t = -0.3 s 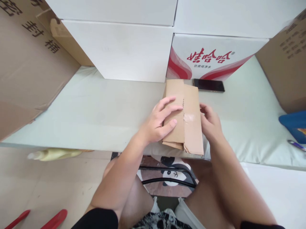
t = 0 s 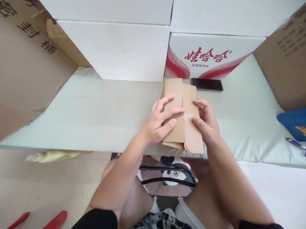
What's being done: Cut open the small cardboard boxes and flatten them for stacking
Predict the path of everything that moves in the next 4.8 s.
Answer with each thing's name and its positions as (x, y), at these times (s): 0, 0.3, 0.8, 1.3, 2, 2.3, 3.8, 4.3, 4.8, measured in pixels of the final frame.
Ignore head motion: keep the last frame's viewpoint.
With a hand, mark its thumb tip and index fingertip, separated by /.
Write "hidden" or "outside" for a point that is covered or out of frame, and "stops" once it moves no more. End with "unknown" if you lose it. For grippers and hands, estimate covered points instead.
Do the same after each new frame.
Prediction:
small brown cardboard box: (183, 117) (184, 116) (184, 115) (183, 115) (190, 115) (190, 115) (187, 115) (185, 114) (184, 115)
left hand: (176, 121)/(183, 112) (185, 131)/(190, 122) (182, 128)/(182, 121) (180, 127)/(181, 121) (183, 130)/(181, 121) (186, 134)/(181, 120) (188, 146)/(182, 121) stops

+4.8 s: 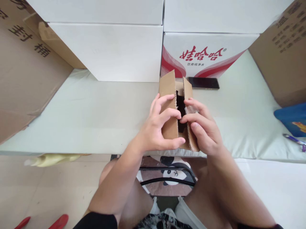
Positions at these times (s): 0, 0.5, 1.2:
small brown cardboard box: (178, 114) (180, 115) (173, 106)
left hand: (185, 145)/(179, 121) (185, 144)/(179, 121) (155, 110)/(159, 91)
right hand: (189, 125)/(178, 124) (195, 124)/(186, 126) (202, 117)/(201, 101)

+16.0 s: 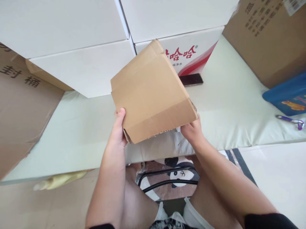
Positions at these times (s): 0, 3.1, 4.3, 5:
small brown cardboard box: (152, 95) (163, 121) (146, 105) (127, 67)
left hand: (122, 107)/(126, 107) (123, 142)/(120, 114) (126, 111)/(96, 103) (107, 109)/(106, 106)

